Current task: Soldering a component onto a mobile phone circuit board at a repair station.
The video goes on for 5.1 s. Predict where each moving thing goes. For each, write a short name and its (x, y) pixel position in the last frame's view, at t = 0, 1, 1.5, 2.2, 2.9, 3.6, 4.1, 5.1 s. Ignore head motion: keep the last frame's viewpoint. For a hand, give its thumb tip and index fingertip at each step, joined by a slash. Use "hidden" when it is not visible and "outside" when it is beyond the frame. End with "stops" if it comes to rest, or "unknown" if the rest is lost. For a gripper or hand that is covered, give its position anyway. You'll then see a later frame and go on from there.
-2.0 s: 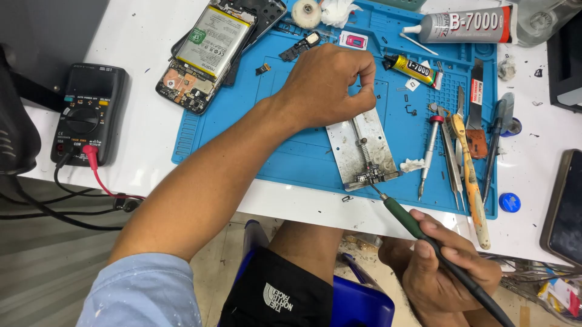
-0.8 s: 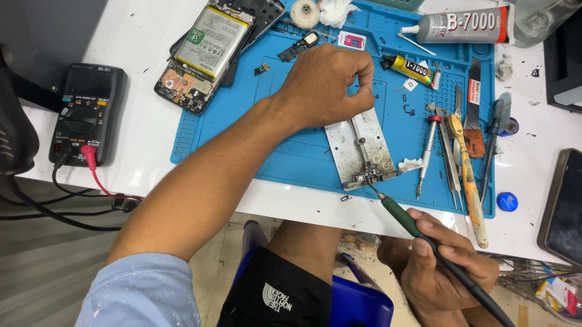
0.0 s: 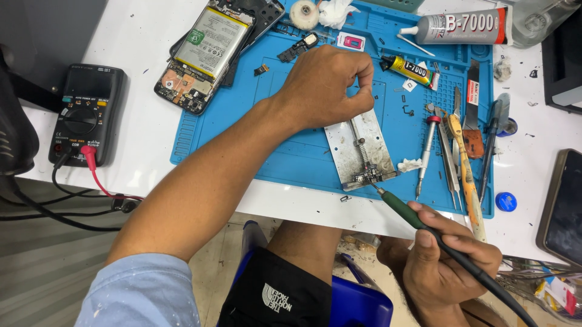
green and black soldering iron: (436, 238) (436, 241) (433, 242) (442, 228) (475, 175) (449, 140) (442, 133) (435, 120)
right hand: (424, 235)/(455, 242) (427, 235)/(456, 244) (419, 237)/(456, 249) (433, 227)/(460, 229) (474, 177)/(553, 137) (451, 144)/(497, 99) (441, 138)/(480, 93) (433, 126)/(465, 77)

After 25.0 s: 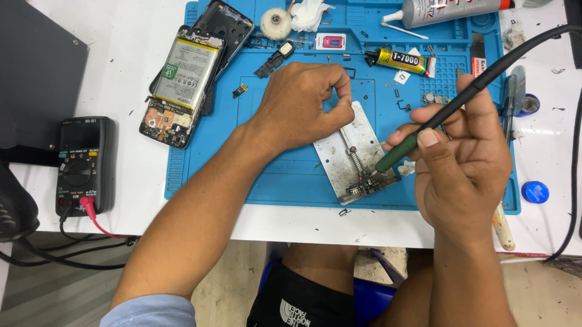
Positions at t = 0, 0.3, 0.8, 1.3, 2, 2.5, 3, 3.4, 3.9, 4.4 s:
green and black soldering iron: (426, 128) (422, 129) (422, 129) (430, 129) (444, 139) (448, 144) (455, 154) stops
right hand: (428, 133)/(461, 77) (423, 135)/(458, 79) (422, 136)/(455, 82) (431, 134)/(464, 79) (439, 145)/(476, 110) (443, 151)/(484, 128) (447, 156)/(499, 136) (449, 158)/(498, 138) stops

